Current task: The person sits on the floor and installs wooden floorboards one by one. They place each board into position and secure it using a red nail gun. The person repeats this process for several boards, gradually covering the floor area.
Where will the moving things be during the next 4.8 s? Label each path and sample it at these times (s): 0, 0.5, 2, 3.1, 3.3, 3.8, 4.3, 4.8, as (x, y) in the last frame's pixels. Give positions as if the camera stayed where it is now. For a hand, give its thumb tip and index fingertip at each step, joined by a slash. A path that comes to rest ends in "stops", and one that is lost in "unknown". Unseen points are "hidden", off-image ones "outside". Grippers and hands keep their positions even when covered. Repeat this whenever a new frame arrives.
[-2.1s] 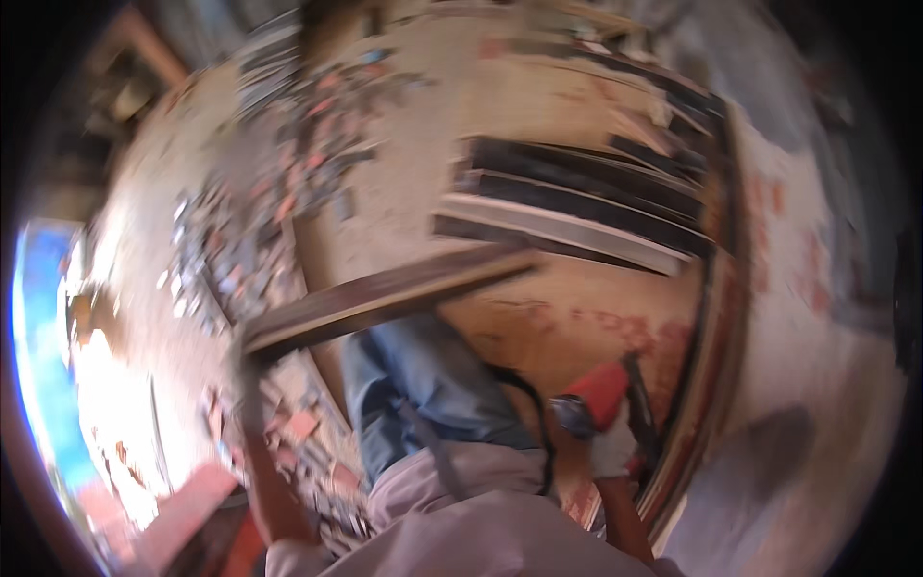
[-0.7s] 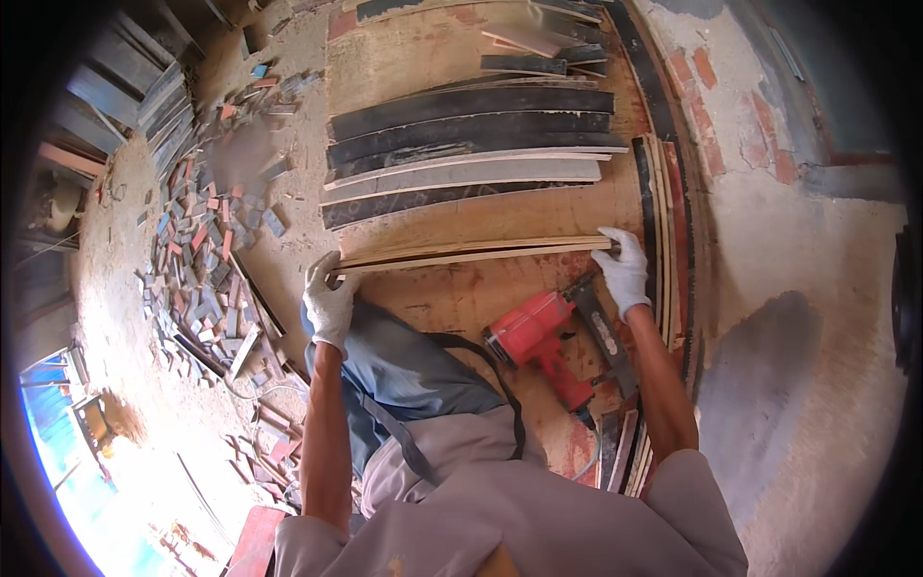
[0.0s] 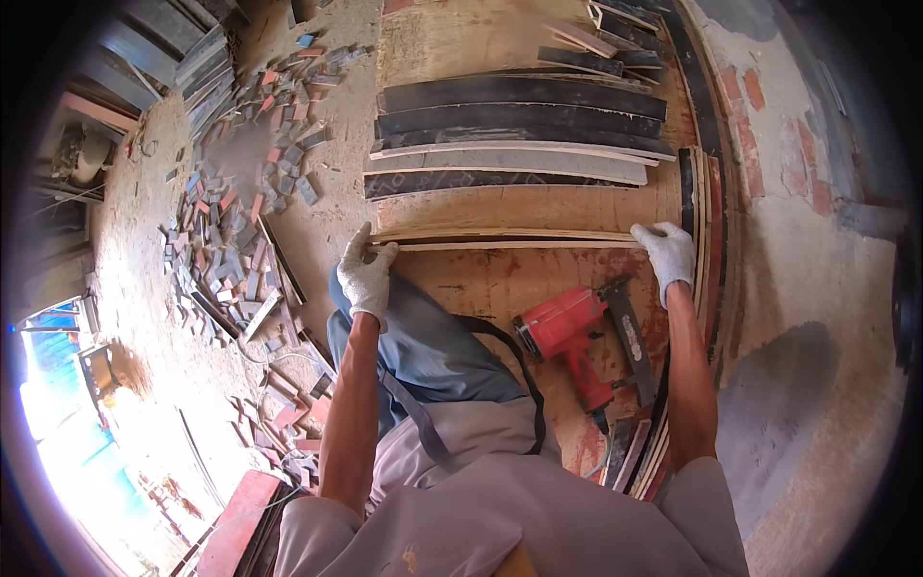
bundle of black plywood strips: (508, 237) (511, 230) (503, 233) (522, 245) (519, 243) (525, 242) (511, 254) (508, 262)
chipped black plywood strip: (508, 245) (511, 237) (571, 241) (525, 247) (524, 244) (531, 243) (518, 253) (518, 256)
left hand: (393, 246)/(370, 226) (394, 244)/(364, 225) (383, 237)/(373, 221) (376, 219)/(373, 228) (370, 221)/(371, 228) (386, 236)/(378, 230) (371, 244)/(361, 237) (368, 243)/(359, 239)
right hand: (636, 228)/(647, 230) (638, 213)/(648, 216) (710, 278)/(705, 270) (660, 252)/(664, 241) (659, 247)/(663, 235) (661, 240)/(660, 229) (645, 254)/(646, 251) (646, 255)/(647, 251)

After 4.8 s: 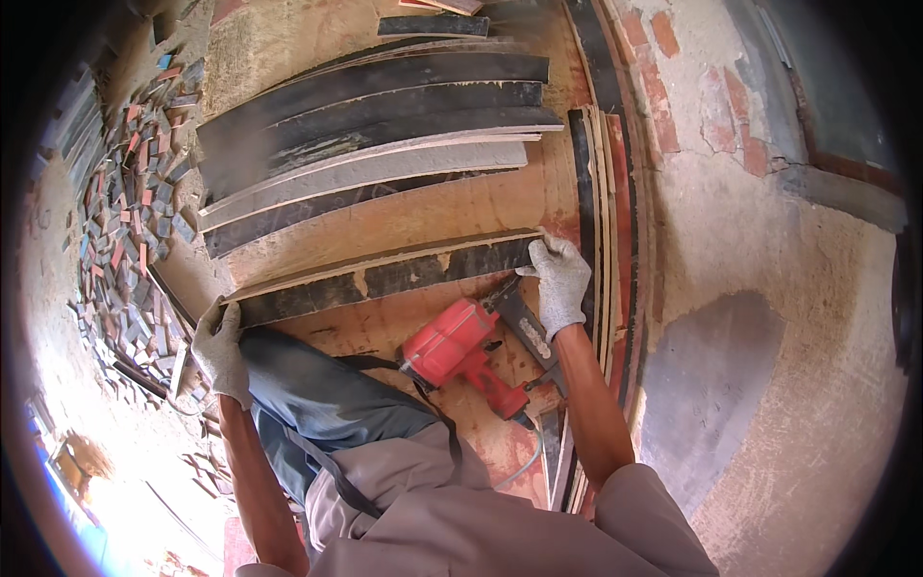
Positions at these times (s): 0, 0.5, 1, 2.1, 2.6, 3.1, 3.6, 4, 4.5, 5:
red nail gun: (463, 349) (463, 349) (463, 349) (463, 349) (468, 346) (612, 303) (611, 297) (572, 298) (516, 304) (528, 328)
bundle of black plywood strips: (385, 274) (385, 275) (384, 270) (387, 269) (389, 269) (384, 270) (380, 271) (371, 273) (365, 276) (374, 272)
chipped black plywood strip: (385, 280) (385, 281) (387, 275) (387, 271) (389, 272) (384, 274) (381, 276) (371, 277) (365, 279) (375, 276)
left hand: (230, 304)/(223, 298) (244, 296)/(222, 287) (391, 298)/(382, 253) (392, 261)/(392, 258) (394, 256)/(392, 252) (398, 260)/(396, 255) (396, 259)/(396, 255) (399, 259)/(397, 255) (402, 257)/(400, 253) (231, 279)/(214, 299)
right hand: (537, 242)/(539, 236) (538, 245)/(540, 237) (537, 246)/(538, 239) (516, 307)/(543, 277) (471, 381)/(514, 335) (588, 353)/(592, 360) (595, 347)/(585, 329) (560, 362)/(565, 363) (518, 365)/(520, 365) (518, 368)/(525, 380)

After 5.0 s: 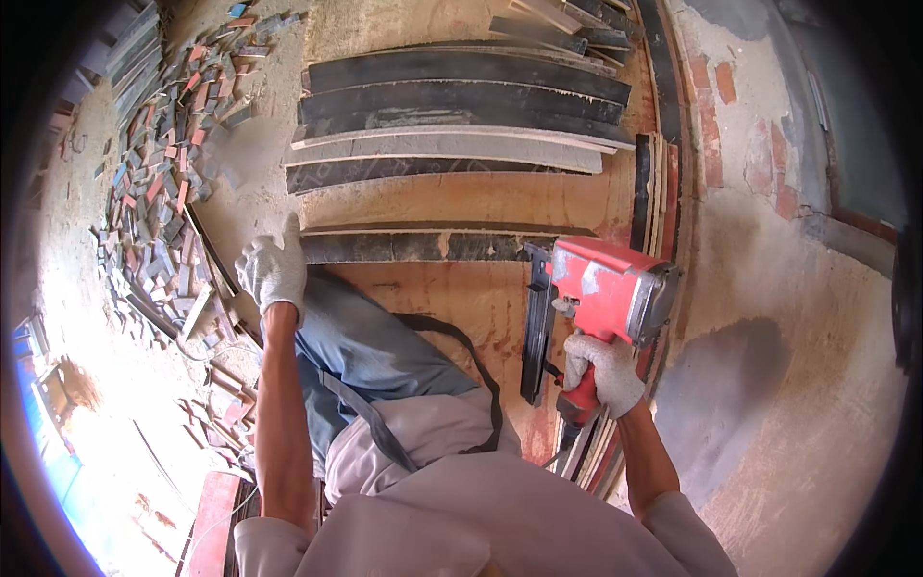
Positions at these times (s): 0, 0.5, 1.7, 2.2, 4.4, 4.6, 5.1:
red nail gun: (598, 303) (606, 334) (540, 324) (499, 325) (538, 363) stops
bundle of black plywood strips: (441, 244) (502, 256) (496, 261) (496, 265) (456, 201) (463, 202) (457, 207)
chipped black plywood strip: (441, 248) (502, 263) (489, 266) (497, 268) (456, 201) (463, 202) (457, 207)
left hand: (300, 222)/(272, 240) (359, 246)/(368, 249) (372, 256)/(382, 251) (378, 261)/(391, 263) (331, 230)/(330, 214) (342, 237)/(341, 215) (342, 259)/(335, 230)
right hand: (571, 346)/(576, 358) (573, 371)/(579, 381) (513, 370)/(516, 379) (481, 374)/(489, 391) (455, 459)/(468, 451) (444, 468)/(463, 470) (478, 504)/(488, 505)

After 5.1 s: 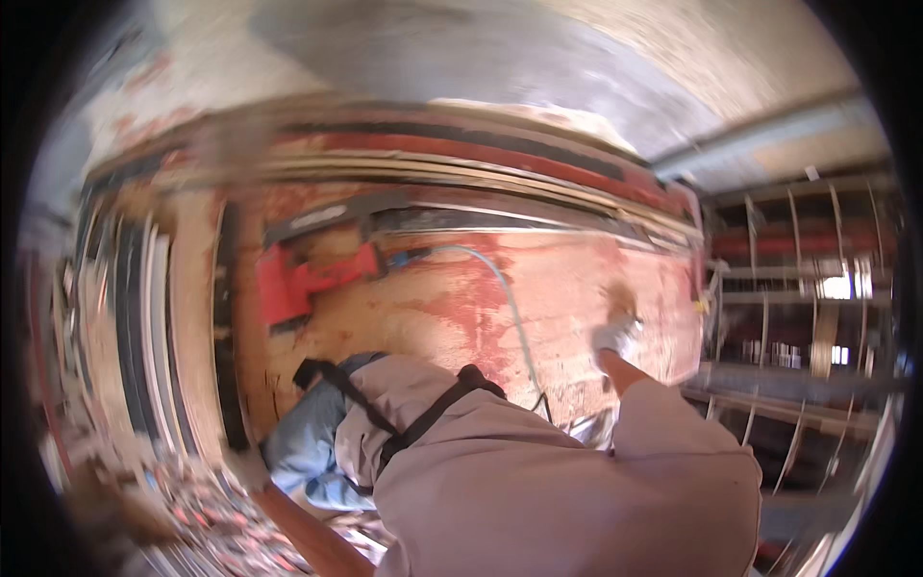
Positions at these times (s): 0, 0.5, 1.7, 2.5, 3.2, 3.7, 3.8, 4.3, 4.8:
claw hammer with wooden handle: (617, 343) hidden (176, 391) (166, 331) (211, 276) (175, 270) stops
bundle of black plywood strips: (226, 329) (230, 312) (222, 327) (230, 310) (259, 428) hidden hidden hidden hidden
chipped black plywood strip: (226, 329) (230, 312) (222, 327) (230, 310) (263, 428) hidden hidden hidden hidden
bundle of pale-edged plywood strips: hidden hidden (164, 323) (164, 323) (164, 323) (164, 323) (162, 316) (184, 330) (229, 342)
short plywood offcut: hidden hidden hidden hidden (333, 573) (289, 556) (236, 551) stops
left hand: (249, 427)/(234, 425) (219, 411)/(227, 410) (213, 404)/(243, 408) (215, 409)/(236, 409) (305, 531)/(316, 536) (292, 519)/(292, 520) (254, 502)/(253, 506) (184, 435)/(178, 444) (214, 448)/(217, 451)
right hand: (574, 341)/(581, 328) (597, 322)/(604, 315) (223, 341)/(230, 315) (231, 292)/(248, 271) (270, 223)/(281, 203) (205, 210)/(201, 188) (179, 213)/(182, 191) (194, 205)/(188, 197) (242, 240)/(229, 235)

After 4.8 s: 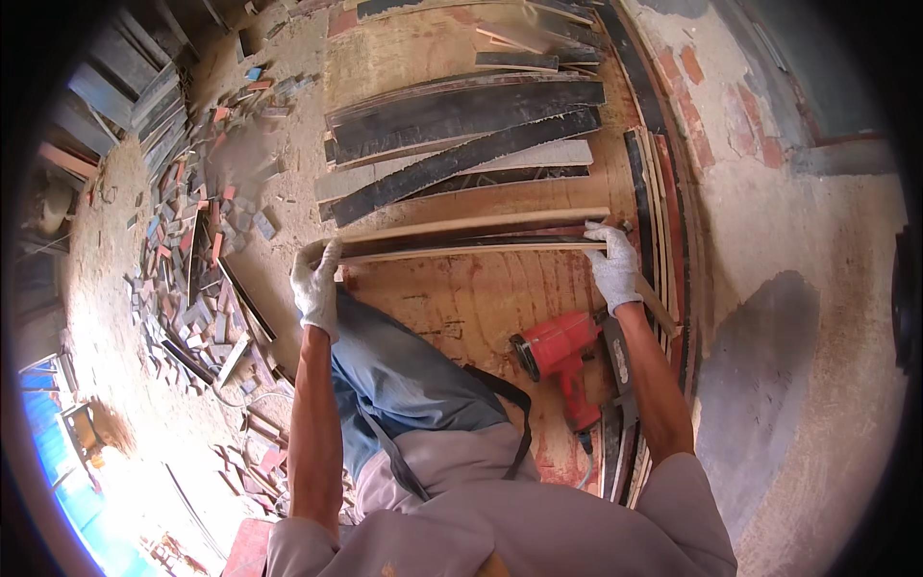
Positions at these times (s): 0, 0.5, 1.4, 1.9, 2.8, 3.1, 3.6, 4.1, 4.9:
bundle of pale-edged plywood strips: (469, 242) (473, 255) (469, 255) (470, 250) (473, 249) (483, 250) (461, 256) (448, 253) (450, 261)
dark red plywood strip: (469, 225) (471, 235) (476, 228) (476, 224) (496, 221) (484, 266) (465, 269) (451, 264) (453, 269)
left hand: (338, 246)/(329, 243) (339, 238)/(331, 241) (338, 236)/(331, 253) (333, 235)/(331, 240) (332, 251)/(323, 251) (330, 250)/(322, 258) (315, 259)/(319, 271) (314, 269)/(305, 262) (305, 270)/(299, 266)
right hand: (587, 250)/(593, 236) (598, 270)/(606, 258) (606, 226)/(606, 200) (599, 224)/(599, 209) (663, 225)/(655, 222) (628, 248)/(621, 245) (606, 242)/(603, 238) (591, 242)/(587, 240) (586, 253)/(585, 251)

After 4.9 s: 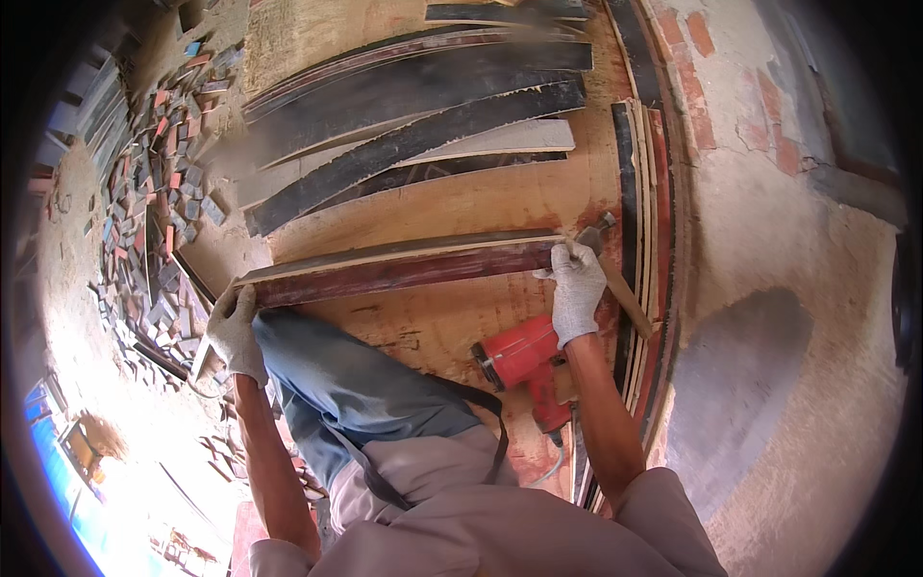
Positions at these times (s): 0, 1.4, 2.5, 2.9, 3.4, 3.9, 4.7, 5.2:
red nail gun: (529, 359) (529, 359) (532, 358) (643, 349) (629, 310) (602, 312) (560, 309) (554, 312)
left hand: (245, 287)/(240, 280) (400, 254)/(389, 232) (419, 250)/(417, 247) (419, 248)/(415, 245) (420, 249)/(415, 247) (420, 249)/(416, 247) (423, 245)/(417, 246) (244, 266)/(251, 288)
right hand: (559, 245)/(558, 241) (552, 245)/(557, 246) (512, 386)/(562, 354) (609, 368)/(606, 393) (604, 337)/(606, 364) (574, 345)/(578, 367) (531, 348)/(523, 349) (528, 342)/(534, 368)

